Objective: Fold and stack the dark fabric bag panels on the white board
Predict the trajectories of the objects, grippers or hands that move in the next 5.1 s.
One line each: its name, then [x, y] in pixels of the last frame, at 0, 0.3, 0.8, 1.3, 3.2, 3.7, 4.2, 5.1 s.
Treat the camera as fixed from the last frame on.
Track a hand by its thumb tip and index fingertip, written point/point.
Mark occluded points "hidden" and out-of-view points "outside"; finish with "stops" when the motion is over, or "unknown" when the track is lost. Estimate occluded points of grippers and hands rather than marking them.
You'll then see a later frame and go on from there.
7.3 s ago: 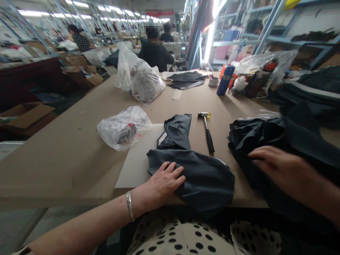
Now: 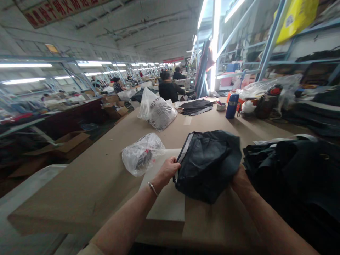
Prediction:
dark fabric bag panel with zipper: [208, 164] [208, 168] [216, 164] [214, 170] [189, 214] [191, 199] [282, 199] [300, 170]
left hand: [178, 168]/[176, 166] [195, 174]/[195, 167] [217, 203]/[217, 186] [211, 199]/[216, 192] [184, 151]/[190, 158] unknown
right hand: [224, 159]/[220, 158] [239, 164]/[237, 159] [218, 178]/[214, 173] [217, 182]/[210, 179] [204, 164]/[201, 167] [207, 174]/[212, 179] outside outside

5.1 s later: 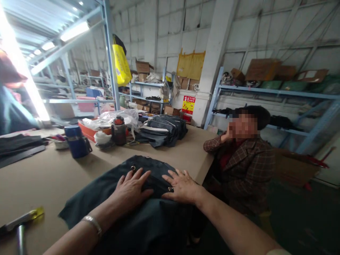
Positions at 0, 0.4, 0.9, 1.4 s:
dark fabric bag panel with zipper: [135, 202] [142, 210] [141, 208] [142, 199]
left hand: [149, 193]/[149, 175] [147, 191]/[148, 185] [165, 222]/[180, 200] [157, 216]/[161, 217]
right hand: [159, 198]/[161, 176] [169, 194]/[169, 176] [169, 193]/[168, 177] [167, 193]/[166, 176]

